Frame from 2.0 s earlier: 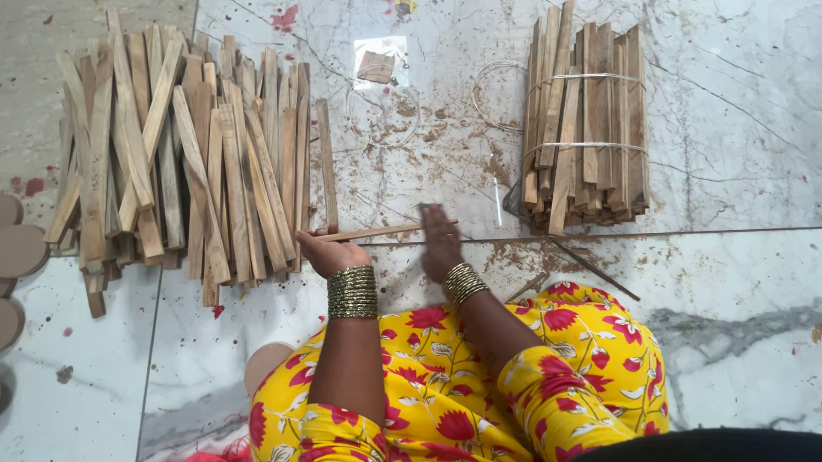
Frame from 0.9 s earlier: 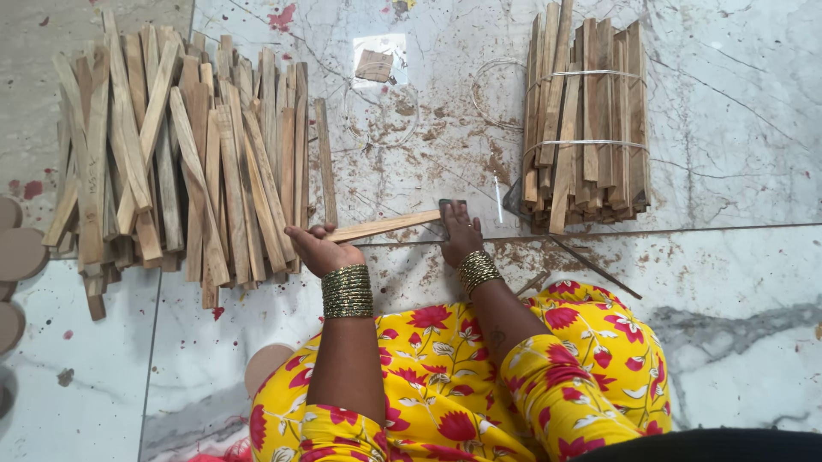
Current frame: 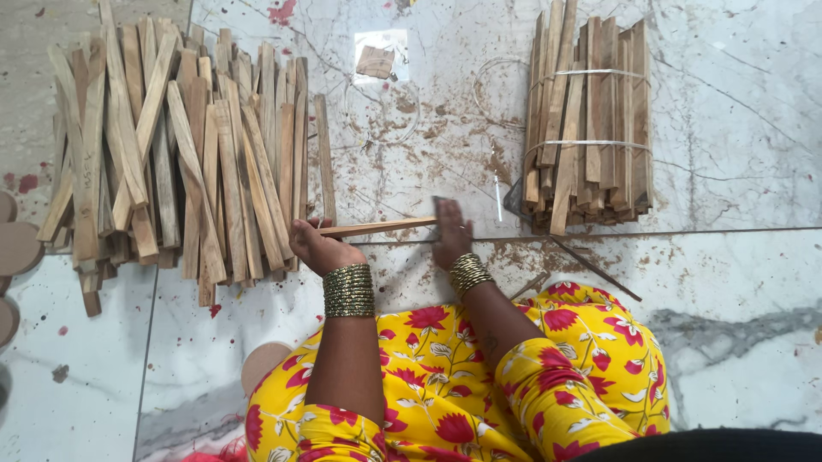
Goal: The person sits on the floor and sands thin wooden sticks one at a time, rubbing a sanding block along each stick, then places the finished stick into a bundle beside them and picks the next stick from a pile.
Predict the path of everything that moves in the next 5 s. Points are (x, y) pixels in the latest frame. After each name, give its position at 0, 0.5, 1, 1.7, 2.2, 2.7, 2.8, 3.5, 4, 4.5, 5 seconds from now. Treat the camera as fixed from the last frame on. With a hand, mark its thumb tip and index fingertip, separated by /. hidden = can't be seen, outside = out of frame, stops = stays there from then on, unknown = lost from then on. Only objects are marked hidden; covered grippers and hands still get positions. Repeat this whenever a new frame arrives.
thin wooden stick: (379, 227) (379, 230) (380, 227) (389, 222) (393, 220) (388, 222) (388, 221) (383, 223) (386, 222) (375, 227) (397, 224)
dark sanding block: (441, 210) (442, 213) (444, 211) (448, 208) (456, 201) (454, 205) (443, 204) (418, 206) (454, 203) (428, 210) (391, 217)
left hand: (294, 224)/(301, 223) (270, 239)/(304, 233) (294, 224)/(311, 224) (305, 221)/(322, 226) (311, 212)/(331, 229) (303, 219)/(322, 230) (304, 216)/(322, 229) (292, 218)/(312, 227) (290, 219)/(298, 220) (291, 228)/(304, 236) (313, 220)/(321, 231)
right hand: (439, 237)/(435, 199) (443, 250)/(437, 209) (447, 249)/(436, 207) (447, 237)/(442, 199) (447, 234)/(442, 192) (443, 229)/(443, 191) (443, 226)/(436, 193) (427, 233)/(416, 200) (450, 227)/(448, 195) (432, 228)/(415, 201) (419, 250)/(393, 215)

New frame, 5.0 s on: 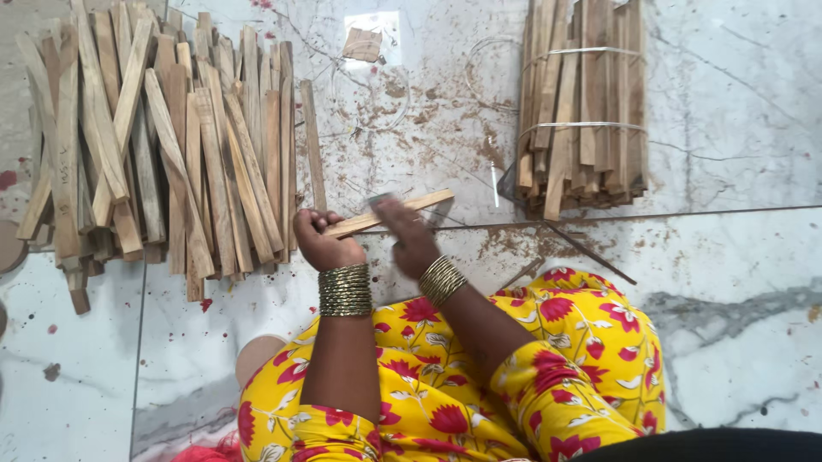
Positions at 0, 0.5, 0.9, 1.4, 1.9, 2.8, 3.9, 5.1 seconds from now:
thin wooden stick: (387, 213) (377, 255) (360, 227) (370, 236) (357, 233) (350, 234) (360, 236) (350, 235)
dark sanding block: (381, 205) (433, 209) (420, 209) (445, 211) (381, 218) (416, 215) (436, 213) (467, 193)
left hand: (300, 211)/(309, 222) (313, 266)/(317, 267) (295, 229)/(292, 225) (277, 225)/(284, 221) (292, 237)/(276, 228) (277, 233)/(279, 231) (268, 232)/(281, 244) (268, 234)/(278, 236)
right hand: (411, 239)/(383, 204) (442, 235)/(436, 199) (423, 233)/(410, 202) (439, 242)/(438, 200) (407, 247)/(380, 217) (419, 237)/(410, 206) (426, 242)/(426, 207) (458, 216)/(466, 181)

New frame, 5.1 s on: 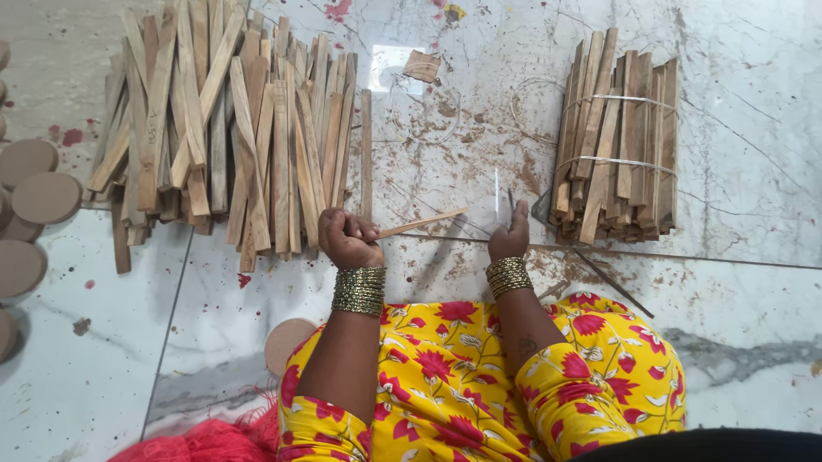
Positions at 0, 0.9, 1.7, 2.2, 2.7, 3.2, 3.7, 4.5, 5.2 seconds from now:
thin wooden stick: (411, 226) (400, 232) (412, 221) (415, 225) (411, 230) (409, 228) (402, 229) (427, 232) (443, 236)
dark sanding block: (511, 208) (436, 219) (384, 224) (402, 214) (446, 214) (477, 212) (460, 223) (425, 224) (401, 229)
left hand: (337, 214)/(346, 218) (318, 224)/(327, 225) (332, 217)/(339, 216) (333, 211)/(344, 226) (324, 213)/(338, 227) (321, 215)/(330, 217) (322, 212)/(329, 212) (380, 204)/(380, 194) (379, 206)/(402, 197)
right hand: (500, 228)/(512, 197) (449, 241)/(440, 210) (431, 251)/(407, 219) (435, 247)/(417, 211) (449, 250)/(429, 215) (454, 243)/(460, 205) (446, 248)/(451, 216) (444, 262)/(429, 221) (439, 268)/(419, 232)

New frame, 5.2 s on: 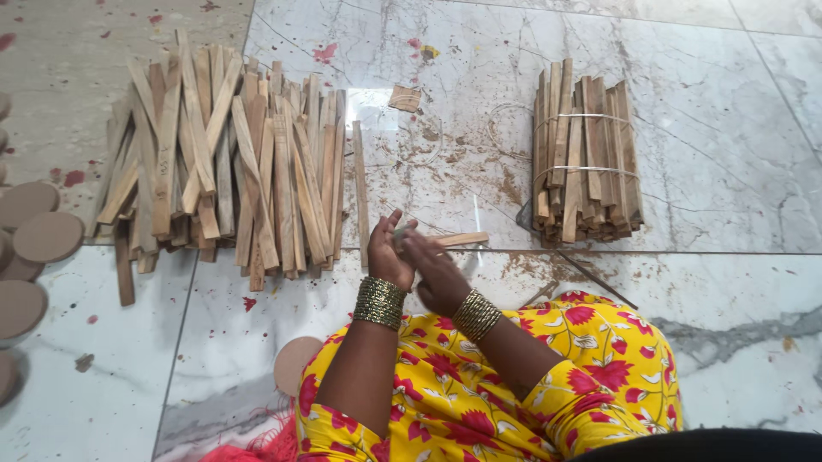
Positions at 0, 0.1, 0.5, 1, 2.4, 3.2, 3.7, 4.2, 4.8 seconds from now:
thin wooden stick: (441, 243) (439, 242) (439, 243) (451, 223) (406, 225) (408, 240) (404, 236) (408, 236) (415, 207)
dark sanding block: (402, 239) (439, 233) (432, 231) (482, 213) (464, 221) (405, 227) (439, 223) (461, 223) (474, 228)
left hand: (381, 218)/(400, 210) (378, 220)/(393, 211) (397, 223)/(399, 212) (391, 221)/(368, 217) (364, 224)/(352, 216) (354, 230)/(346, 226) (346, 224)/(351, 229) (348, 216)/(349, 219) (356, 210)/(353, 204)
right hand: (439, 272)/(418, 240) (455, 264)/(440, 228) (440, 251)/(441, 228) (500, 210)/(498, 202) (453, 250)/(451, 213) (429, 264)/(415, 228) (447, 249)/(437, 213) (450, 246)/(450, 213) (467, 234)/(468, 209)

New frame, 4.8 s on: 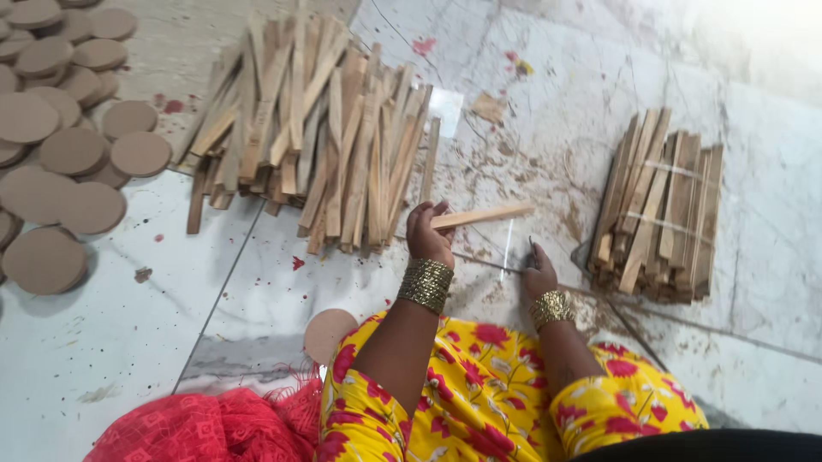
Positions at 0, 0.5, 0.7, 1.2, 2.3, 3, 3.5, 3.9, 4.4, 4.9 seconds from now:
thin wooden stick: (480, 216) (341, 151) (345, 153) stops
dark sanding block: (532, 252) (373, 188) (388, 211) (614, 288) (636, 287) (625, 317) (586, 346) (575, 279) (525, 257) (489, 257)
thin wooden stick: (646, 227) (646, 227) (646, 227) (646, 227) (653, 221) (645, 246) (585, 271) (519, 269) (488, 260) (498, 267)
left hand: (428, 204)/(426, 197) (300, 195)/(298, 193) (324, 188)/(300, 195) (388, 201)/(342, 200) (656, 269)/(641, 260) (637, 287)/(636, 299) (572, 292)/(577, 284) (511, 272)/(516, 266) (477, 254)/(471, 234) (462, 248)/(473, 248)
right hand: (524, 256)/(531, 231) (391, 218)/(381, 167) (403, 240)/(393, 192) (611, 302)/(612, 265) (647, 290)/(639, 271) (639, 307)/(632, 282) (601, 338)/(585, 309) (590, 286)/(594, 260) (532, 300)/(519, 256) (506, 291)/(506, 263)

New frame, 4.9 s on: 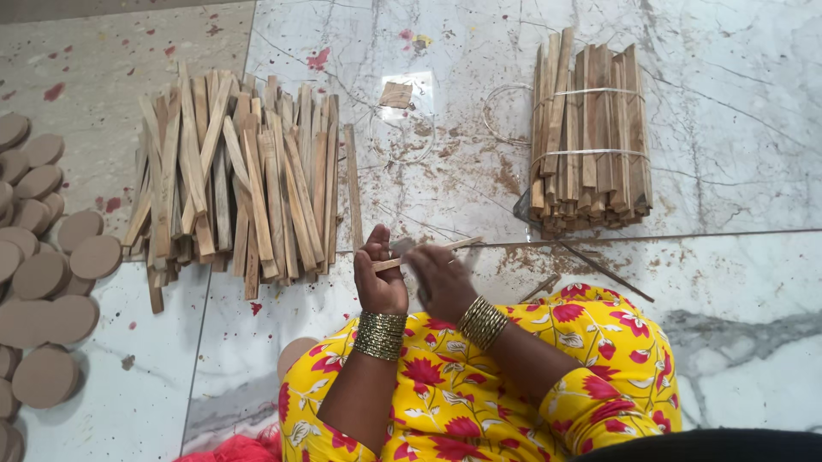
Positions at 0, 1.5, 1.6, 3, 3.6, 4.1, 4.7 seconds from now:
dark sanding block: (405, 249) (410, 239) (393, 259) (456, 229) (476, 228) (458, 225) (458, 224)
thin wooden stick: (425, 253) (427, 250) (428, 249) (423, 244) (419, 243) (410, 242) (409, 240)
left hand: (358, 255)/(372, 250) (373, 243)/(368, 219) (371, 244)/(367, 220) (359, 241)/(362, 222) (357, 238)/(364, 220) stops
right hand: (432, 276)/(423, 250) (435, 260)/(416, 235) (421, 272)/(407, 246) (463, 249)/(448, 220) (463, 234)/(459, 231) (465, 239)/(455, 218) (461, 235)/(454, 213)

